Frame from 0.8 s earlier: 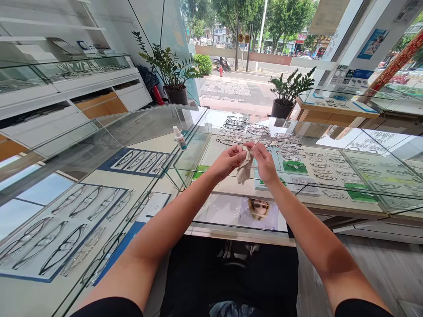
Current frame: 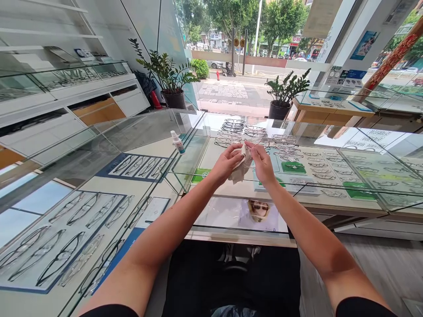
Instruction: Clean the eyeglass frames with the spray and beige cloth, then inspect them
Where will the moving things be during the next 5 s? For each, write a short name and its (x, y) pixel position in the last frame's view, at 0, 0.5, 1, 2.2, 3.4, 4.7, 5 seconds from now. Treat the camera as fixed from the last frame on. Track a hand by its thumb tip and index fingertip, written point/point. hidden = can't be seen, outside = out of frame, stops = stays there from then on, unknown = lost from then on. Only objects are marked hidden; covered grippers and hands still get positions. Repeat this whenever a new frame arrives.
thin metal-frame eyeglasses: (249, 152) (250, 153) (249, 157) (248, 157) (250, 159) (248, 160) (251, 162)
left hand: (246, 154)/(243, 147) (248, 157)/(246, 148) (248, 154)/(247, 158) (243, 153)/(245, 158) (249, 154)/(243, 162) (247, 150)/(247, 162) (251, 156)/(247, 165)
right hand: (252, 147)/(243, 143) (253, 146)/(244, 143) (250, 148)/(241, 151) (252, 149)/(245, 147) (250, 150)/(250, 150) stops

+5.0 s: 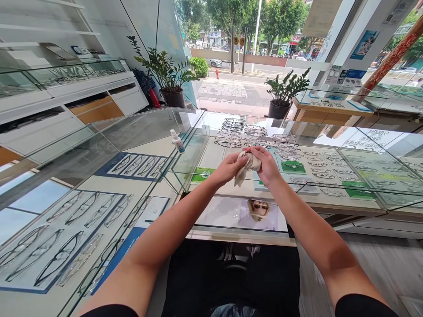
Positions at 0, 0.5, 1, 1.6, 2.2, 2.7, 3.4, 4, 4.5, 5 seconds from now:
beige cleaning cloth: (247, 166) (244, 164) (245, 166) (245, 165) (251, 166) (244, 165) (244, 165) (248, 160) (239, 150) (238, 152)
left hand: (251, 155)/(248, 164) (253, 157)/(250, 162) (249, 154)/(252, 159) (254, 159)/(250, 162) (255, 163)/(255, 165) (252, 155)/(250, 161) (250, 152)/(248, 162) (241, 146)/(248, 155) (231, 140)/(236, 151) (237, 144)/(240, 153)
right hand: (250, 148)/(250, 151) (248, 150)/(248, 153) (249, 149)/(248, 152) (249, 149)/(247, 153) (253, 148)/(251, 153) (250, 149)/(246, 154) (249, 150)/(244, 153) (260, 141)/(256, 145) (249, 149)/(247, 156) (243, 156)/(243, 163)

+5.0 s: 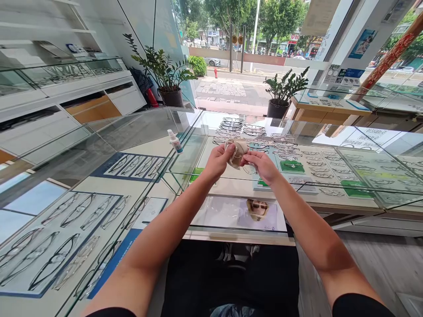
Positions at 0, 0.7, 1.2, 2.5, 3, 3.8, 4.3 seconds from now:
beige cleaning cloth: (237, 152) (232, 152) (235, 153) (243, 161) (244, 164) (236, 155) (234, 153)
thin metal-frame eyeglasses: (243, 162) (239, 164) (241, 163) (250, 158) (251, 160) (244, 163) (243, 163)
left hand: (235, 144)/(238, 153) (240, 145)/(237, 153) (242, 153)/(242, 149) (241, 146)/(245, 161) (247, 153)/(246, 167) (234, 141)/(239, 154) (244, 153)/(242, 151)
right hand: (242, 156)/(242, 163) (236, 159)/(235, 166) (243, 154)/(243, 160) (254, 144)/(252, 150) (250, 147)/(248, 153) (241, 156)/(243, 164) (243, 156)/(243, 162)

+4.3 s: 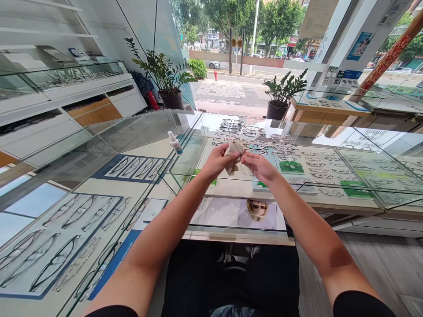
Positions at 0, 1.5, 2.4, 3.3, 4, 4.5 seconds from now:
beige cleaning cloth: (233, 154) (242, 167) (240, 164) hidden (197, 161) (197, 161)
thin metal-frame eyeglasses: (242, 164) (248, 162) (246, 162) (244, 152) (238, 154) (240, 156)
left hand: (243, 154)/(241, 152) (249, 155)/(245, 166) (247, 153)/(242, 164) (220, 147)/(208, 131) (240, 158)/(235, 143) (241, 160)/(236, 149)
right hand: (241, 157)/(242, 163) (246, 150)/(243, 152) (244, 149)/(240, 150) (251, 146)/(251, 156) (246, 155)/(247, 164) (246, 158)/(248, 165)

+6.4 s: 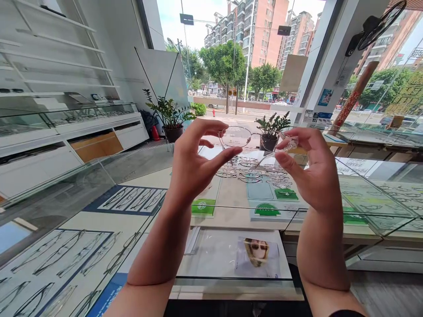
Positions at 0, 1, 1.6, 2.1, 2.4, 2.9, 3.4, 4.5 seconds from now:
left hand: (244, 150)/(228, 130) (248, 149)/(233, 132) (247, 149)/(234, 131) (245, 148)/(233, 128) (246, 148)/(234, 127) (243, 143)/(226, 127) stops
right hand: (276, 153)/(284, 134) (277, 147)/(285, 134) (274, 148)/(281, 140) (271, 150)/(277, 142) (271, 150)/(279, 142) (276, 147)/(287, 135) (278, 144)/(288, 132) (277, 146)/(284, 137)

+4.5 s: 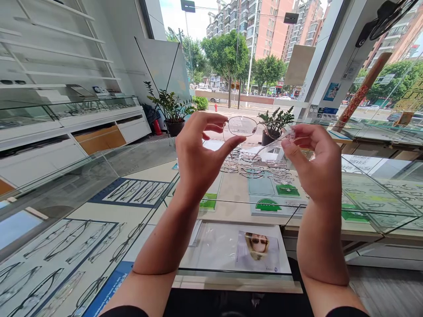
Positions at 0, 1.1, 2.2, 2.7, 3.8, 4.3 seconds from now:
thin metal-frame eyeglasses: (260, 129) (259, 124) (254, 120) (253, 120) (248, 122) (252, 123)
left hand: (247, 137)/(228, 124) (244, 137)/(227, 117) (240, 134)/(220, 107) (241, 134)/(218, 107) (236, 131)/(213, 105) (239, 135)/(215, 110)
right hand: (282, 140)/(289, 131) (281, 138)/(292, 122) (274, 137)/(286, 118) (275, 138)/(287, 118) (285, 137)/(286, 119) (288, 134)/(287, 126)

